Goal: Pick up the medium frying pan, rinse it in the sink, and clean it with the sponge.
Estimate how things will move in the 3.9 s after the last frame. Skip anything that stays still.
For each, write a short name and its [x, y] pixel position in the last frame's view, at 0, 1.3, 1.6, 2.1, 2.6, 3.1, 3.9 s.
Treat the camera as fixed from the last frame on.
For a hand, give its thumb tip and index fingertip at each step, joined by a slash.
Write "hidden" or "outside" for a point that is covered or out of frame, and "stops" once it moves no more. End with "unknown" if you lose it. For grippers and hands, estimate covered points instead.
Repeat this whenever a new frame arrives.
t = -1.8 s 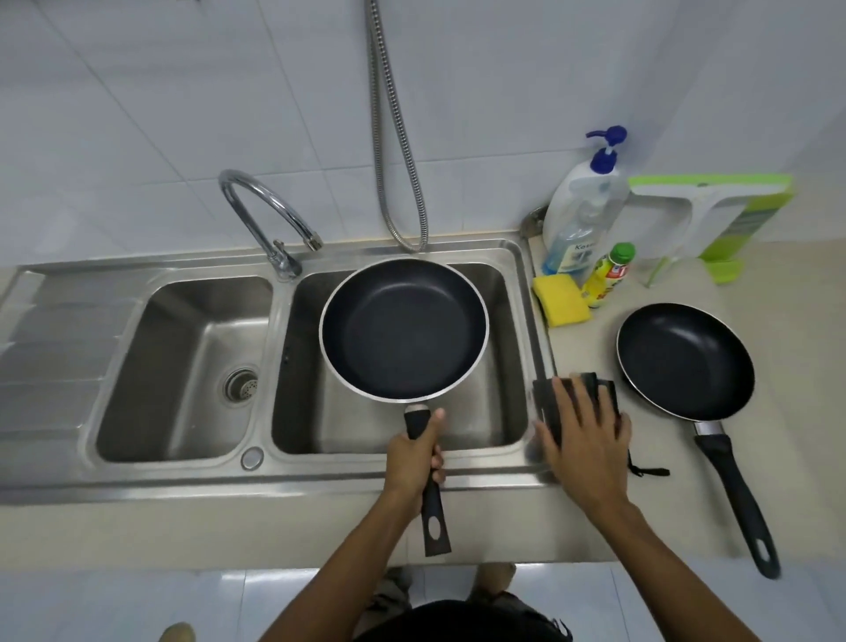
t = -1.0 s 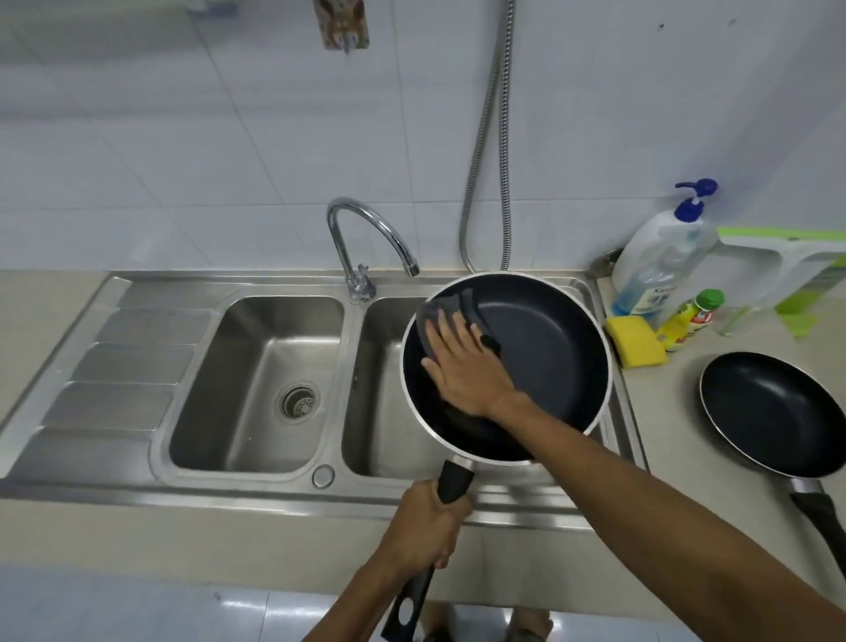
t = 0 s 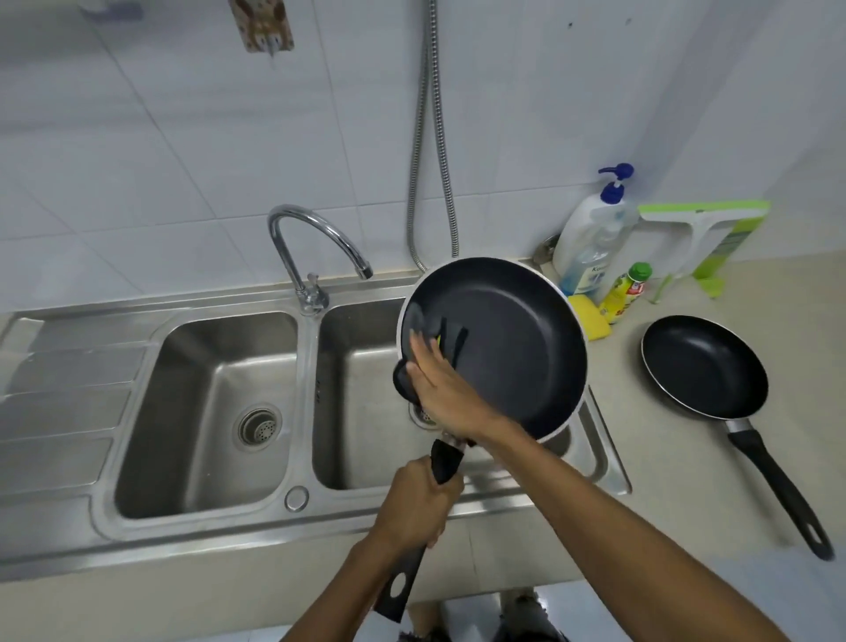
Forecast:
large black frying pan with silver rim: [493, 349] [494, 320] [494, 332] [514, 323] [504, 323] [464, 339] [474, 324]
dark grey cloth: [423, 347] [389, 327] [495, 243] [448, 349] [470, 380] [608, 396] [637, 455]
left hand: [458, 477]/[453, 493] [471, 464]/[464, 475] [477, 474]/[466, 482] [482, 448]/[476, 460] [477, 439]/[473, 448] [452, 453]/[441, 460] [540, 438]/[542, 474]
right hand: [407, 363]/[409, 326] [419, 367]/[388, 336] [510, 293]/[504, 233] [460, 358]/[440, 322] [487, 392]/[460, 369] [644, 422]/[617, 385] [556, 483]/[546, 448]

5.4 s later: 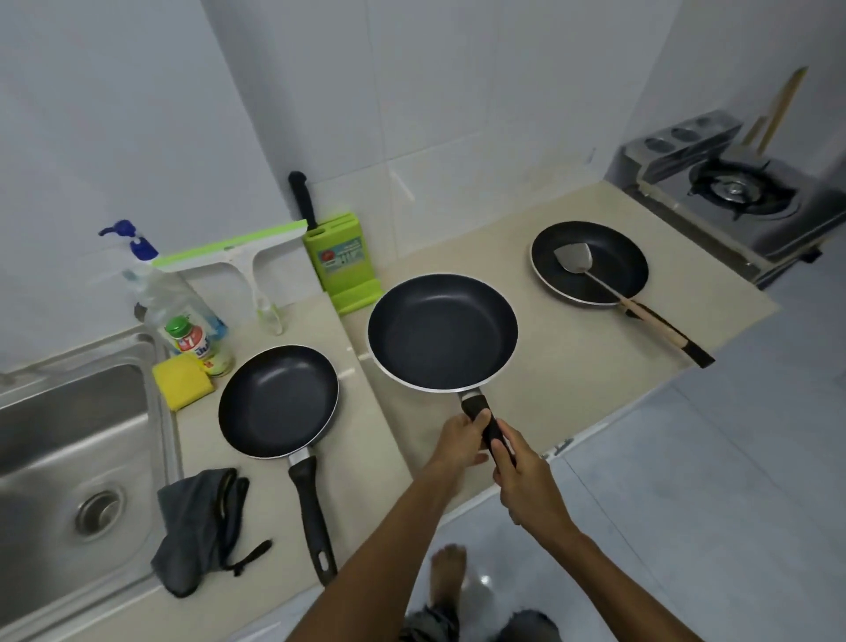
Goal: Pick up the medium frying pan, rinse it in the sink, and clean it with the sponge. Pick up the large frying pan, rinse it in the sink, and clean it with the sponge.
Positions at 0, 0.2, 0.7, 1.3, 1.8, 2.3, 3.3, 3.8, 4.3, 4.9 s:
soiled black frying pan with silver rim: [590, 263] [590, 263] [590, 263] [590, 263] [590, 263] [590, 263] [575, 275] [511, 260] [330, 302] [9, 428]
metal spatula with wooden handle: [615, 294] [615, 294] [615, 294] [615, 294] [615, 294] [615, 294] [605, 295] [549, 309] [378, 376] [43, 504]
left hand: [486, 414]/[494, 425] [504, 405]/[510, 417] [525, 385]/[532, 400] [509, 405]/[517, 416] [524, 405]/[506, 412] [638, 320]/[606, 319] [646, 319]/[652, 326] [597, 342]/[606, 348] [449, 433]/[462, 437] [93, 545]/[120, 546]
right hand: [496, 441]/[490, 417] [515, 431]/[509, 410] [539, 409]/[531, 394] [520, 429]/[517, 411] [524, 438]/[517, 430] [675, 330]/[675, 310] [654, 313]/[641, 327] [602, 350]/[586, 351] [451, 450]/[438, 449] [86, 564]/[73, 573]

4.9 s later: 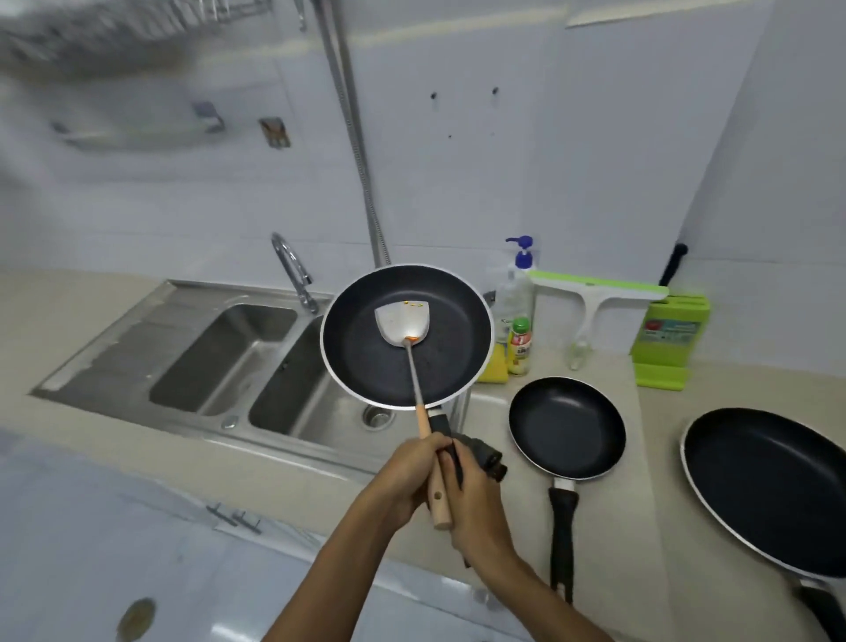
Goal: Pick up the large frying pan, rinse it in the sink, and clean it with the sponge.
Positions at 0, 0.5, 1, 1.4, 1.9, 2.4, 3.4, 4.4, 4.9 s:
soiled black frying pan with silver rim: [407, 336] [337, 349] [320, 343] [321, 340] [327, 339] [328, 336] [334, 340] [335, 341] [330, 347]
metal spatula with wooden handle: [418, 394] [335, 387] [317, 377] [322, 374] [332, 367] [328, 362] [397, 404] [409, 413] [409, 413]
left hand: [446, 442]/[457, 454] [347, 420]/[348, 428] [323, 409]/[319, 415] [328, 403]/[329, 411] [337, 396]/[337, 401] [330, 367]/[340, 384] [334, 385]/[342, 393] [334, 387]/[346, 395] [304, 316]/[302, 320]
right hand: [445, 452]/[432, 451] [339, 419]/[328, 419] [314, 399]/[313, 403] [321, 391]/[326, 392] [329, 389]/[329, 393] [322, 388]/[335, 391] [387, 430]/[387, 438] [334, 399]/[342, 399] [326, 405]/[330, 422]

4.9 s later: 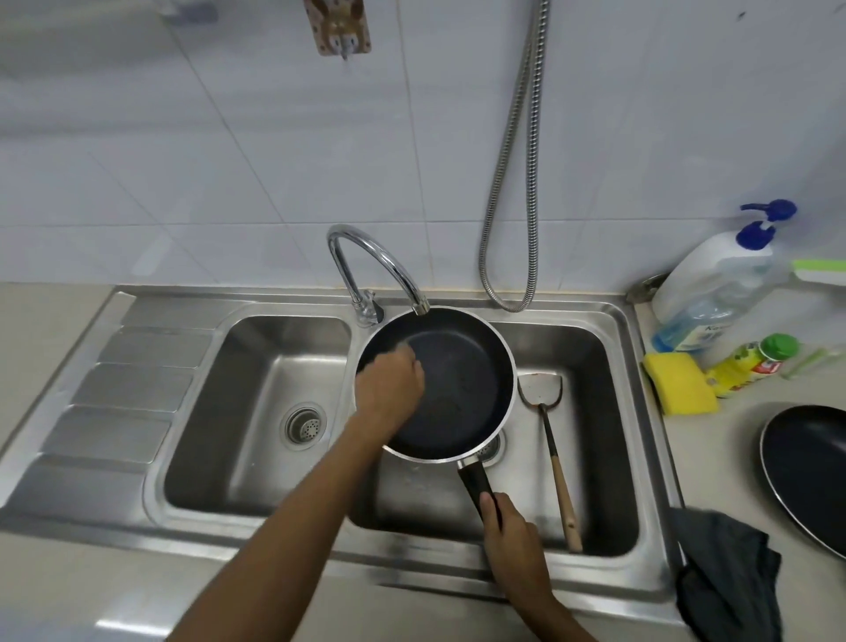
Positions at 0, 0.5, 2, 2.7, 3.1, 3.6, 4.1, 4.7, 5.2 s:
soiled black frying pan with silver rim: [436, 384] [434, 385] [438, 384] [432, 383] [432, 382] [446, 386] [444, 390] [464, 381] [471, 378]
yellow sponge with green scouring side: [679, 383] [679, 383] [679, 383] [679, 383] [679, 383] [679, 383] [679, 383] [676, 371] [585, 368]
left hand: [413, 359]/[405, 362] [369, 329]/[366, 292] [380, 381]/[363, 353] [358, 337]/[353, 335] [371, 288]/[365, 284] [464, 475]/[462, 514] [506, 489]/[502, 526] [504, 485]/[492, 524] [500, 488]/[486, 518]
right hand: [485, 495]/[478, 506] [486, 498]/[482, 510] [486, 497]/[484, 514] [485, 497]/[482, 513] [484, 498]/[482, 513] [496, 512]/[493, 523] [489, 531]/[483, 536] [664, 410]/[682, 392] [588, 396]/[600, 382]

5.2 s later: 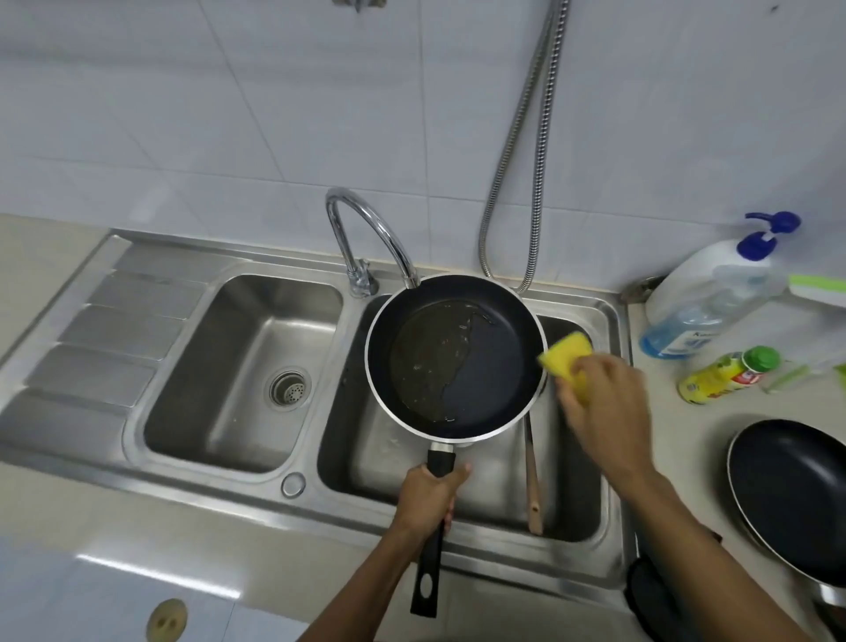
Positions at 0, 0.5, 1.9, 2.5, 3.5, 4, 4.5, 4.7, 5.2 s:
soiled black frying pan with silver rim: [455, 357] [449, 360] [455, 350] [454, 350] [457, 360] [436, 363] [400, 367] [388, 366] [370, 369]
yellow sponge with green scouring side: [568, 360] [416, 351] [468, 324] [472, 313] [404, 354] [428, 394] [447, 368] [482, 360] [481, 382]
left hand: [470, 466]/[452, 492] [454, 472]/[438, 495] [440, 473]/[429, 478] [435, 474]/[424, 479] [429, 482]/[420, 489] [416, 481]/[407, 492] [390, 487]/[374, 504] [382, 487]/[366, 505] [367, 492]/[355, 509]
right hand: [567, 387]/[580, 374] [414, 377]/[418, 356] [467, 342]/[469, 325] [471, 334]/[472, 316] [405, 375]/[405, 353] [428, 429]/[432, 396] [450, 353]/[435, 335] [484, 322]/[471, 333] [488, 364]/[475, 375]

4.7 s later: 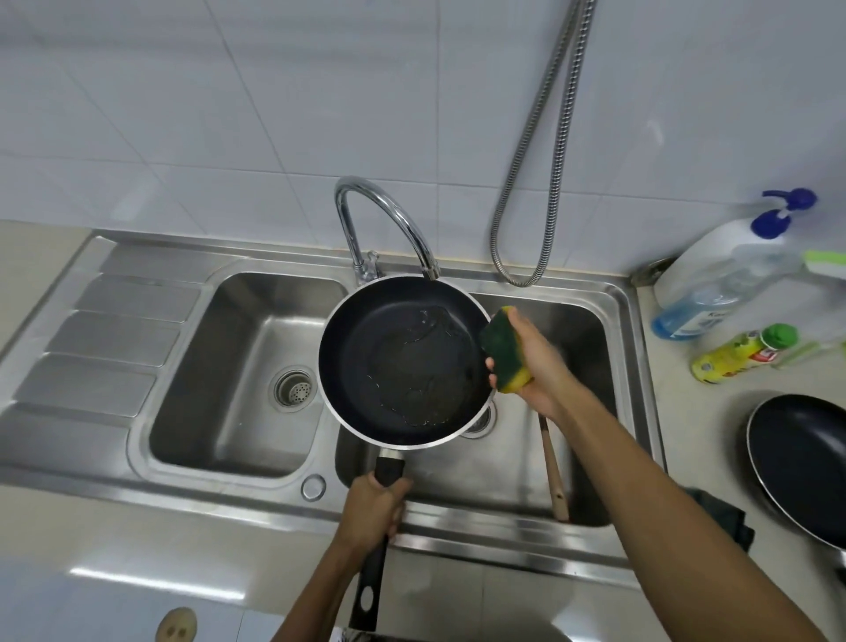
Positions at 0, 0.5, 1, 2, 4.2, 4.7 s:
soiled black frying pan with silver rim: [407, 361] [389, 365] [400, 352] [448, 366] [497, 398] [440, 362]
yellow sponge with green scouring side: [505, 351] [499, 373] [552, 369] [658, 360] [674, 379] [674, 379]
left hand: [409, 484]/[397, 504] [395, 491]/[386, 509] [402, 482]/[392, 499] [446, 490]/[435, 510] unknown
right hand: [505, 312]/[490, 323] [505, 354]/[493, 365] [497, 350]/[490, 366] [637, 371]/[668, 372] [523, 528]/[533, 474] [477, 496]/[481, 448]

